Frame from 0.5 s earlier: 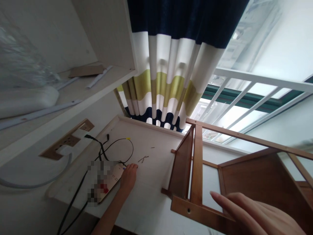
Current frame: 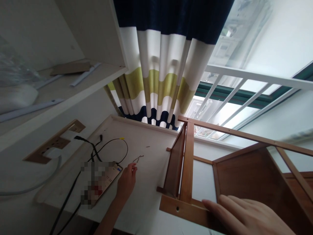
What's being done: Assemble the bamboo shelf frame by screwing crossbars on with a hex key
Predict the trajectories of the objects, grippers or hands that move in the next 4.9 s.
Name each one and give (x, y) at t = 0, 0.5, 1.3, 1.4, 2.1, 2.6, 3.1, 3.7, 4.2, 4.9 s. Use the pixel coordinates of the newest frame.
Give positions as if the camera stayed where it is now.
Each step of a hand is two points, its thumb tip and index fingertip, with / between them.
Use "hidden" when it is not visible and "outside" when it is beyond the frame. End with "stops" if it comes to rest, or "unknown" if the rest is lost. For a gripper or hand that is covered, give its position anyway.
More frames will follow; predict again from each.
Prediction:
small metal screw: (134, 167) hidden hidden hidden hidden (178, 210) stops

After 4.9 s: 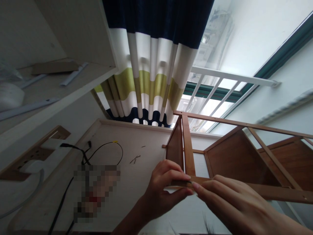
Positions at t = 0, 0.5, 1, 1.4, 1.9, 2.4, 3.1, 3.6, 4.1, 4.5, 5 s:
black hex key: hidden (189, 183) (181, 205) (178, 168) (187, 177) (190, 183) (185, 168) (182, 160) (180, 161) (180, 160) (177, 162)
left hand: (191, 191)/(189, 180) (189, 189)/(189, 180) (187, 185)/(188, 177) (193, 192)/(184, 180) (193, 193)/(187, 178) (194, 193)/(187, 177) (188, 185)/(181, 181) (192, 191)/(185, 176) (190, 190)/(182, 178) (188, 189)/(185, 183) (186, 187)/(190, 186)
right hand: (218, 210)/(196, 189) (219, 211)/(195, 193) (194, 198)/(188, 202) (181, 178)/(167, 168) (192, 180)/(190, 181) (210, 203)/(197, 200) (176, 177)/(180, 182) (180, 168)/(184, 164) (178, 166)/(179, 160) (177, 168)/(176, 162) (178, 167)/(176, 162)

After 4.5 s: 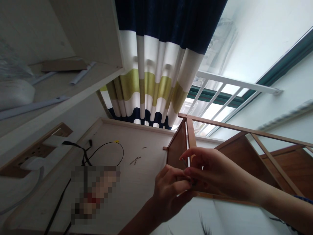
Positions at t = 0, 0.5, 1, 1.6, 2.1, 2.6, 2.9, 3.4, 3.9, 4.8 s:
black hex key: (186, 164) (183, 165) (181, 168) (188, 178) (195, 188) (200, 192) (200, 189) (198, 185) (196, 185) (201, 191)
left hand: (195, 194)/(192, 187) (191, 192)/(196, 190) (191, 189)/(193, 190) (192, 191)/(190, 192) (190, 195)/(192, 192) (193, 194)/(190, 188) (192, 193)/(195, 184) (187, 189)/(191, 187) stops
right hand: (184, 171)/(182, 165) (184, 171)/(182, 165) (185, 175)/(182, 174) (188, 190)/(178, 187) (205, 226)/(188, 212) (222, 221)/(210, 222) (227, 208)/(210, 202) (209, 194)/(199, 190) (211, 190)/(200, 192) (235, 220)/(208, 208)

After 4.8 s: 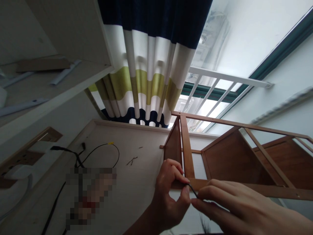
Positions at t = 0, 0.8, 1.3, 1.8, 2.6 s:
right hand: (225, 219)/(201, 207) (172, 186)/(170, 186) (174, 198)/(172, 192) (203, 196)/(198, 193) (213, 190)/(195, 189)

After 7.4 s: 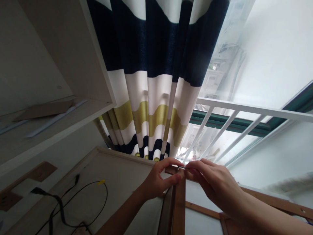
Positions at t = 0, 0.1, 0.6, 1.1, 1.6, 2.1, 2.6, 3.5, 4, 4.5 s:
black hex key: (182, 168) (182, 168) (187, 171) (185, 171) (182, 169) (180, 166) (178, 164) (184, 170) (176, 165) (169, 160)
left hand: (181, 178)/(184, 168) (180, 178)/(183, 166) (181, 168)/(181, 169) (181, 166)/(182, 167) (178, 167)/(180, 170) (174, 167)/(177, 170) (177, 179)/(178, 168) (177, 177)/(179, 169) (177, 177)/(179, 167) (177, 178)/(174, 162)
right hand: (194, 172)/(187, 170) (194, 172)/(187, 170) (194, 177)/(187, 172) (194, 188)/(184, 182) (179, 178)/(170, 178) (169, 158)/(163, 160) (179, 160)/(175, 158) (190, 174)/(189, 175) (179, 180)/(174, 187) (170, 163)/(169, 158)

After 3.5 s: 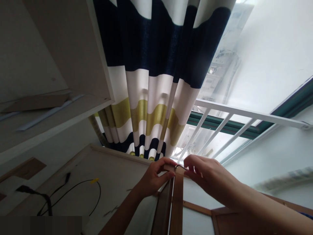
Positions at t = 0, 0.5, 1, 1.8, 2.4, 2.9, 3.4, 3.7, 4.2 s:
black hex key: (181, 167) (174, 162) (167, 158) (184, 169) (179, 163) (174, 159) (180, 167) (179, 174) hidden
left hand: (174, 175)/(176, 167) (174, 174)/(177, 165) (174, 175)/(172, 160) (174, 175)/(174, 163) (174, 175)/(167, 162) (173, 174)/(166, 163) (174, 174)/(175, 161) (174, 174)/(174, 160) (173, 172)/(172, 174)
right hand: (187, 171)/(186, 172) (177, 177)/(172, 183) (168, 161)/(167, 156) (193, 176)/(195, 180) (158, 161)/(166, 163) (167, 152)/(164, 152) (195, 175)/(183, 168) (183, 193)/(184, 197) (155, 173)/(157, 172)

